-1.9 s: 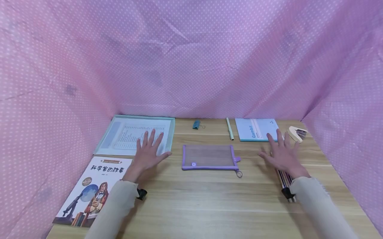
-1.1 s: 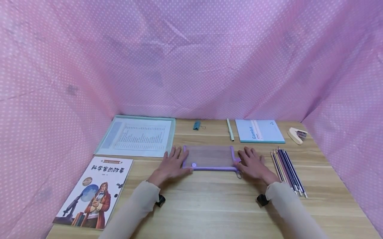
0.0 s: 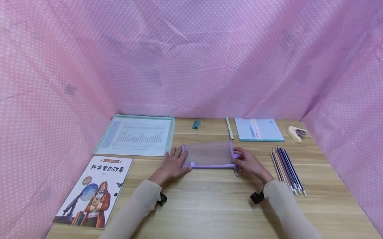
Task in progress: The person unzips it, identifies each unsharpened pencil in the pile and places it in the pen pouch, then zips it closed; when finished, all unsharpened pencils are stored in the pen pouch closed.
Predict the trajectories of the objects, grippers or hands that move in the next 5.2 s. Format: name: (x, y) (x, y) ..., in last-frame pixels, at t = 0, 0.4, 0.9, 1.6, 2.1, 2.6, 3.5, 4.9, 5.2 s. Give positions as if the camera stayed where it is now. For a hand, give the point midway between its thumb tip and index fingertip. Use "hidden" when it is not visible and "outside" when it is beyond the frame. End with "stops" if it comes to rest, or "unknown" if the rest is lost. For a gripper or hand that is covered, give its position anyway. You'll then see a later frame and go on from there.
purple mesh pen pouch: (208, 155) (208, 155) (208, 155) (207, 155) (207, 154) (208, 154) (207, 154) (203, 158) (198, 165)
left hand: (187, 160) (200, 165) (239, 182) (231, 172) (211, 170) (177, 169) (193, 166) (205, 171) (204, 171)
right hand: (232, 155) (232, 156) (233, 156) (233, 156) (233, 156) (233, 157) (232, 157) (246, 153) (275, 156)

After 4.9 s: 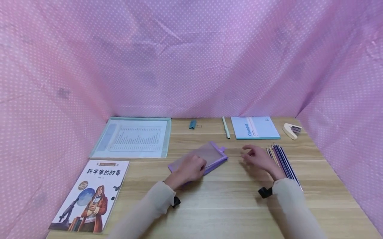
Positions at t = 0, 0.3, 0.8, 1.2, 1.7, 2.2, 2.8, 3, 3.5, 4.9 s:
purple mesh pen pouch: (199, 159) (195, 165) (193, 166) stops
dark blue pencil: (289, 167) (289, 167) (289, 167) (293, 167) (305, 168) (301, 164) (221, 172) (213, 171) (205, 168) (178, 161)
right hand: (242, 152) (271, 153) (294, 162) (297, 164) (305, 165) (297, 162) (220, 170) (211, 169) (203, 163) (296, 163)

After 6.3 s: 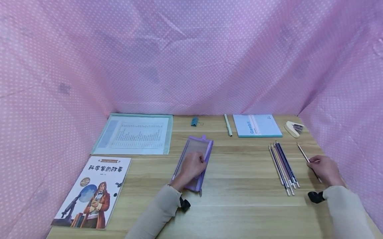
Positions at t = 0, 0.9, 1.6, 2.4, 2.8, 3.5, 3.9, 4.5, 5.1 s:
tan striped pencil: (309, 163) (305, 156) stops
black striped pencil: (288, 165) (296, 165) (295, 162) (220, 170) (208, 168) (205, 165) hidden hidden hidden
navy pencil: hidden (285, 163) (285, 163) (285, 163) (285, 163) (285, 163) (286, 163) (287, 163) (298, 163)
right hand: (311, 164) (296, 160) (294, 161) (218, 168) (207, 162) (207, 161) (257, 149) (290, 164) (300, 166)

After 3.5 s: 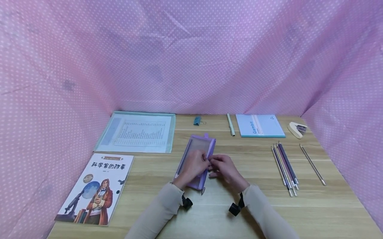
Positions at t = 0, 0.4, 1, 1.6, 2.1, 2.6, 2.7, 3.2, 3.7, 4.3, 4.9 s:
navy pencil: (289, 163) (290, 163) (291, 163) (303, 164) (317, 166) (314, 159) stops
black striped pencil: hidden hidden hidden (290, 166) (290, 166) (290, 166) (292, 166) (296, 168) (287, 164) (231, 173) (211, 166)
right hand: (210, 160) (260, 149) (293, 165) (303, 167) (314, 170) (293, 165) (294, 165) (298, 166) (288, 162) (228, 171) (211, 161)

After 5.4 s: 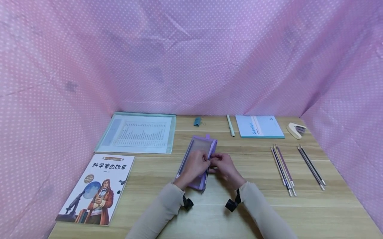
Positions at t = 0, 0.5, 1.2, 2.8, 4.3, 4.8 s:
pink pencil: (285, 166) (285, 166) (285, 166) (307, 160) (304, 156) (304, 156)
light wooden pencil: hidden hidden hidden (286, 171) (294, 169) (249, 171)
right hand: (209, 161) (212, 159) (288, 156) (305, 165) (293, 167) (247, 168)

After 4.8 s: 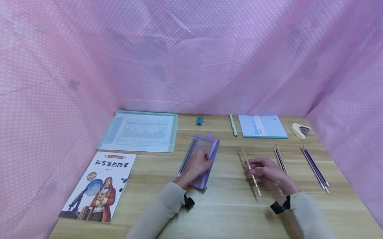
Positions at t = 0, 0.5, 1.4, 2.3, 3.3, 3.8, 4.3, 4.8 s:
light wooden pencil: (251, 171) (222, 170) (210, 166) hidden hidden hidden hidden hidden
light wooden pencil: (281, 158) (281, 158) (281, 158) (288, 167) (299, 160) (306, 157) stops
blue striped pencil: (280, 161) (280, 161) (280, 161) (280, 161) (280, 161) (289, 172) (300, 172) (293, 168)
right hand: (249, 169) (218, 165) (215, 160) (293, 166) unknown

